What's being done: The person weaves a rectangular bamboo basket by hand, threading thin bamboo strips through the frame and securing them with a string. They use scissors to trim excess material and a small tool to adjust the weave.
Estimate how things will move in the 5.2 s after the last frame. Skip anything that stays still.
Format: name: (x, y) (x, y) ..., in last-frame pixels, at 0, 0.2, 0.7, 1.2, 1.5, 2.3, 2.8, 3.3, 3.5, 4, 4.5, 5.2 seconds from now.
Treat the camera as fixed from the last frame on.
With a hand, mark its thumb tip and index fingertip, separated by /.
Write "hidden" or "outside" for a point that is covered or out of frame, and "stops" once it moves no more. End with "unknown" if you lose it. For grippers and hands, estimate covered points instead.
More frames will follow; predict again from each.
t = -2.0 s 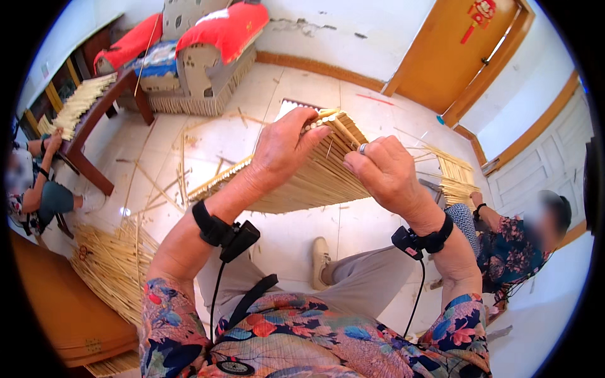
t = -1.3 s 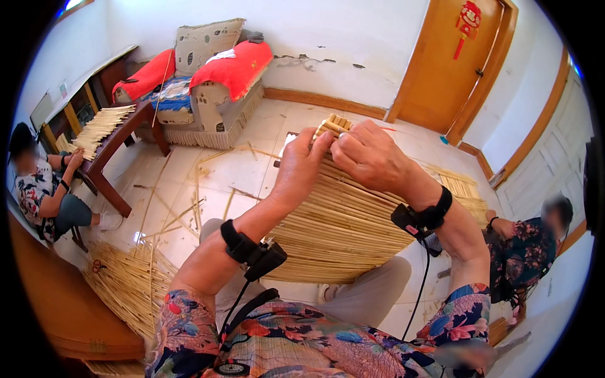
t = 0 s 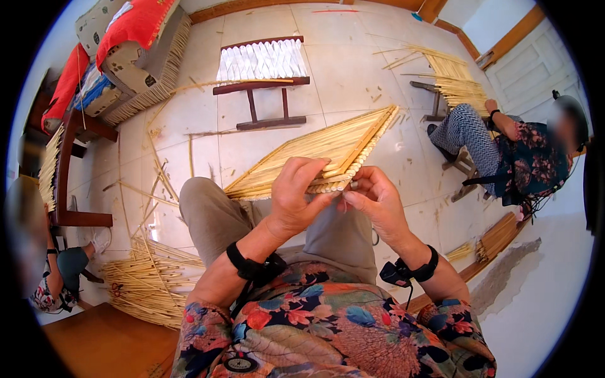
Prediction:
rectangular woven bamboo tray: (312, 156) (311, 152) (320, 148) (322, 153) (316, 152) (297, 166) (277, 160) (284, 170) (290, 165) (307, 159) (306, 164) (279, 159)
needle with white string: (344, 200) (349, 190) (348, 176) (338, 179) (348, 183) hidden hidden hidden hidden hidden hidden hidden
long thin bamboo strip: (241, 82) (241, 82) (241, 82) (241, 82) (241, 82) (241, 82) (241, 82) (241, 82) (241, 82) (236, 90) (221, 122) hidden
left hand: (328, 191)/(324, 160) (326, 189)/(323, 153) (316, 165)/(312, 124) (318, 165)/(312, 139) (327, 172)/(326, 145) (345, 181)/(333, 154) (371, 252)/(390, 233) (324, 212)/(329, 181) (247, 107)/(250, 96) (241, 98)/(245, 95) (231, 104)/(231, 103) (225, 220)/(218, 191)
right hand: (348, 192)/(346, 179) (349, 196)/(347, 195) (356, 177)/(355, 183) (348, 183)/(343, 192) (358, 194)/(353, 198) (360, 163)/(352, 140) (406, 193)/(410, 181) (383, 208)/(384, 202) (383, 212)/(382, 205) (397, 216)/(397, 207) (403, 223)/(399, 214) (367, 219)/(363, 213)

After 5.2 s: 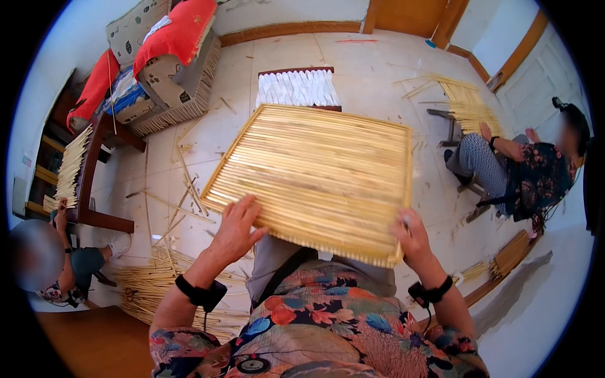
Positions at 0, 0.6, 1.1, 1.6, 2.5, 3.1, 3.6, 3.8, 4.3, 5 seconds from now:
rectangular woven bamboo tray: (320, 178) (349, 162) (356, 156) (362, 132) (361, 124) (356, 148) (349, 154) (355, 155) (352, 148) (358, 151)
left hand: (264, 233)/(260, 205) (352, 242)/(369, 212) (357, 221)/(377, 189) (365, 162)/(394, 141) (382, 164)/(406, 144) (382, 199)/(404, 179) (380, 211)/(403, 195) (382, 211)/(402, 195) (384, 207)/(400, 194) (378, 205)/(397, 195)
right hand: (395, 233)/(392, 226) (385, 208)/(388, 192) (386, 198)/(392, 177) (408, 181)/(404, 161) (402, 179)/(398, 174) (414, 203)/(417, 190) (408, 217)/(409, 204) (410, 213)/(411, 201) (404, 206)/(405, 196) (413, 205)/(415, 187)

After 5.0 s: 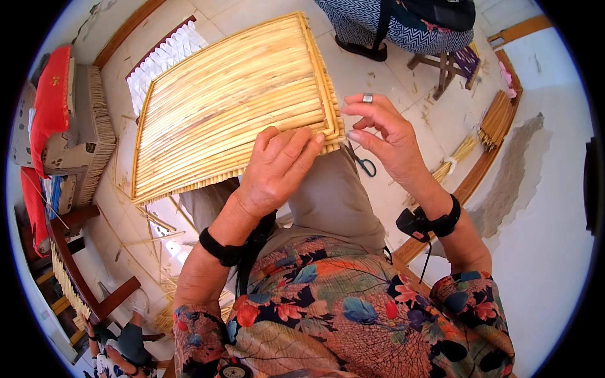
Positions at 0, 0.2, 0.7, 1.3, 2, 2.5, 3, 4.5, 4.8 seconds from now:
rectangular woven bamboo tray: (236, 109) (238, 107) (222, 111) (216, 110) (231, 100) (232, 98) (172, 74) (176, 110) (201, 125)
needle with white string: hidden hidden hidden hidden (334, 132) hidden hidden (276, 143) (308, 157)
left hand: (302, 157)/(318, 137) (304, 156)/(317, 133) (296, 153)/(308, 128) (299, 153)/(307, 129) (295, 145)/(306, 125) (297, 148)/(308, 125) (230, 92)/(228, 53) (226, 190)/(218, 178) (264, 205)/(264, 191)
right hand: (349, 137)/(341, 113) (338, 137)/(328, 117) (331, 136)/(325, 123) (323, 133)/(317, 122) (339, 129)/(336, 115) (327, 126)/(326, 99) (299, 67)/(288, 34) (276, 146)/(268, 148) (301, 159)/(311, 169)

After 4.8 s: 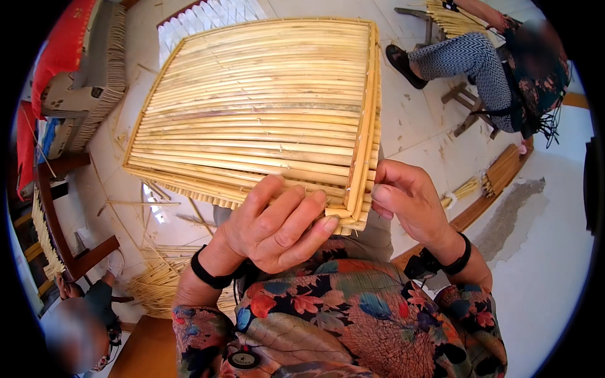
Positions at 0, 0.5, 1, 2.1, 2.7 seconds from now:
rectangular woven bamboo tray: (265, 115) (263, 98) outside hidden hidden
needle with white string: (374, 187) (377, 185) (431, 42) hidden outside
left hand: (315, 223)/(329, 214) (307, 196)/(325, 185) unknown
right hand: (370, 189)/(370, 198) (378, 190)/(369, 180) (440, 69)/(462, 55) unknown

